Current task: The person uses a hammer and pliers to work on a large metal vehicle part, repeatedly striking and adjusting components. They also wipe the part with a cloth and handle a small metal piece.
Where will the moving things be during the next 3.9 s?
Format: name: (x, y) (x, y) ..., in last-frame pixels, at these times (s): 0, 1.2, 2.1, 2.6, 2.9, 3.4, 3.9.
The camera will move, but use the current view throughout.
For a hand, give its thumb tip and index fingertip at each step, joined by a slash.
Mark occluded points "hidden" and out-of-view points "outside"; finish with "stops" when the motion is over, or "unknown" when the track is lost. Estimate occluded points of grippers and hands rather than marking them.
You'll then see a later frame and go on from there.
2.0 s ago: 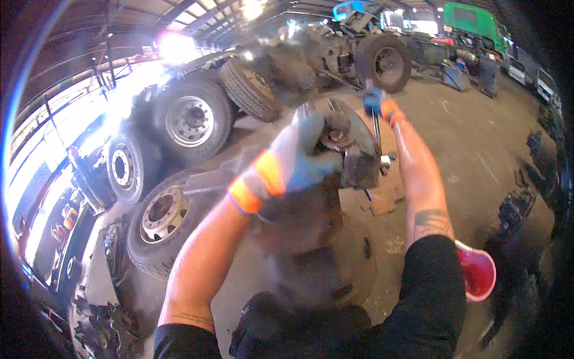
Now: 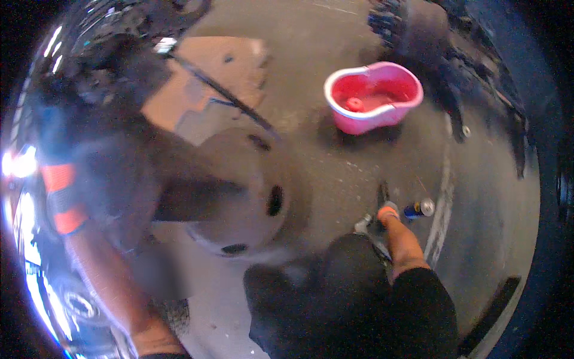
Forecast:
locking pliers: (385, 193) hidden hidden hidden hidden (75, 139) (77, 132)

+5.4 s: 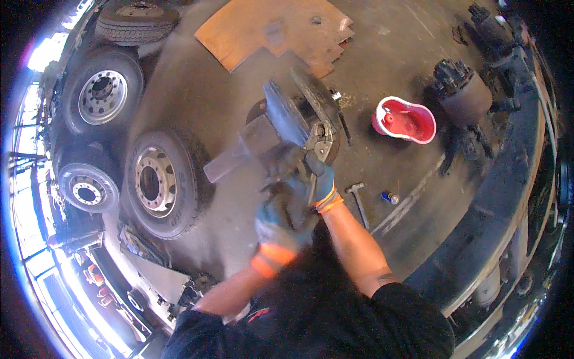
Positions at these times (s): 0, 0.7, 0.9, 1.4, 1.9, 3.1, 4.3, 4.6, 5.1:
left hand: (300, 201)/(300, 199) (298, 205)/(310, 209) (273, 201)/(285, 198) (309, 209)/(315, 211) (324, 208)/(288, 184) (305, 204)/(314, 207) (290, 198)/(292, 197) (319, 212)/(322, 213) (332, 210)/(292, 195)
right hand: (313, 151)/(301, 157) (305, 167)/(291, 161) (311, 183)/(302, 180) (309, 166)/(298, 157) (305, 165)/(294, 161) (305, 162)/(299, 158) (307, 168)/(292, 159) (308, 163)/(294, 157) (308, 157)/(299, 159)

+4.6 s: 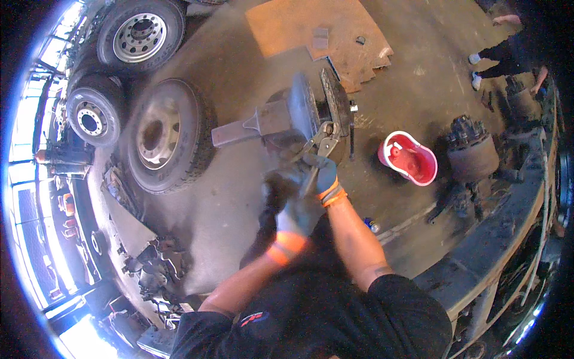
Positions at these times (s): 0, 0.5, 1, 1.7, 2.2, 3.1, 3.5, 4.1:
left hand: (303, 201)/(306, 205) (317, 201)/(285, 175) (309, 195)/(284, 158) (293, 192)/(310, 201) (290, 193)/(309, 198) (287, 179)/(287, 171) (294, 196)/(304, 203) (306, 194)/(276, 158)

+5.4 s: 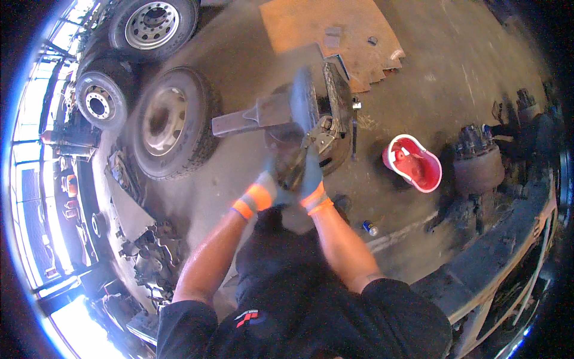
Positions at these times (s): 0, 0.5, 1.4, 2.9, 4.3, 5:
locking pliers: (316, 144) (319, 146) (317, 147) (363, 157) (341, 152) (338, 160)
left hand: (298, 186)/(297, 159) (305, 192)/(304, 162) (309, 193)/(306, 168) (394, 127)/(399, 110) (327, 208)/(330, 202) (295, 184)/(306, 179)
right hand: (309, 145)/(298, 155) (296, 146)/(304, 162) (298, 149)/(305, 163) (391, 183)/(387, 172) (350, 185)/(345, 184) (313, 191)/(318, 191)

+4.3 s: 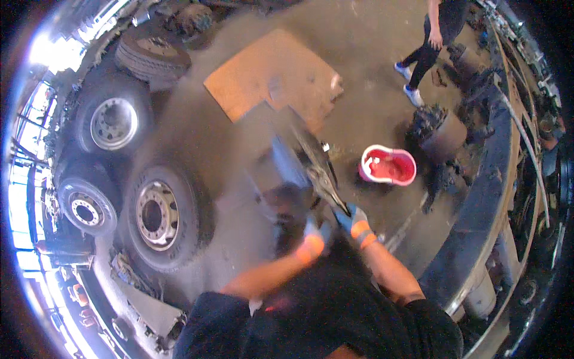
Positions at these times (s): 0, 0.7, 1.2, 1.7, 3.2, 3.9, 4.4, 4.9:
locking pliers: (326, 188) (331, 192) (334, 231) (330, 244) (352, 205) stops
left hand: (337, 234)/(336, 228) (303, 228)/(309, 221) (310, 258)/(307, 255) (315, 201)/(316, 191) (247, 245)/(247, 242) (225, 246)/(226, 244) (229, 243)/(229, 237) (232, 232)/(234, 226)
right hand: (345, 209)/(341, 211) (319, 228)/(323, 226) (311, 243)/(307, 241) (334, 261)/(334, 260) (320, 168)/(326, 173) (323, 176)/(326, 175) (325, 177)/(326, 177) (318, 173)/(320, 175)

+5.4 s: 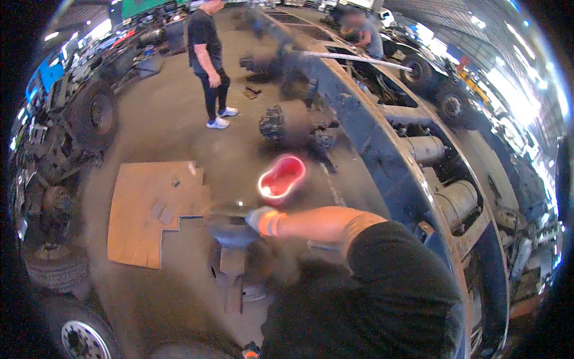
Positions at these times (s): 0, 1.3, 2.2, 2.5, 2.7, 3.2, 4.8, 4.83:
left hand: (254, 321)/(250, 317) (273, 342)/(279, 343) (271, 343)/(276, 344) (275, 345)/(275, 345) (277, 345)/(278, 344) (279, 350)/(278, 347) stops
right hand: (256, 223)/(256, 222) (258, 219)/(259, 211) (254, 218)/(261, 212) (253, 219)/(258, 213) (255, 220)/(261, 213) (253, 219)/(261, 215) (256, 219)/(264, 215) (259, 219)/(266, 215)

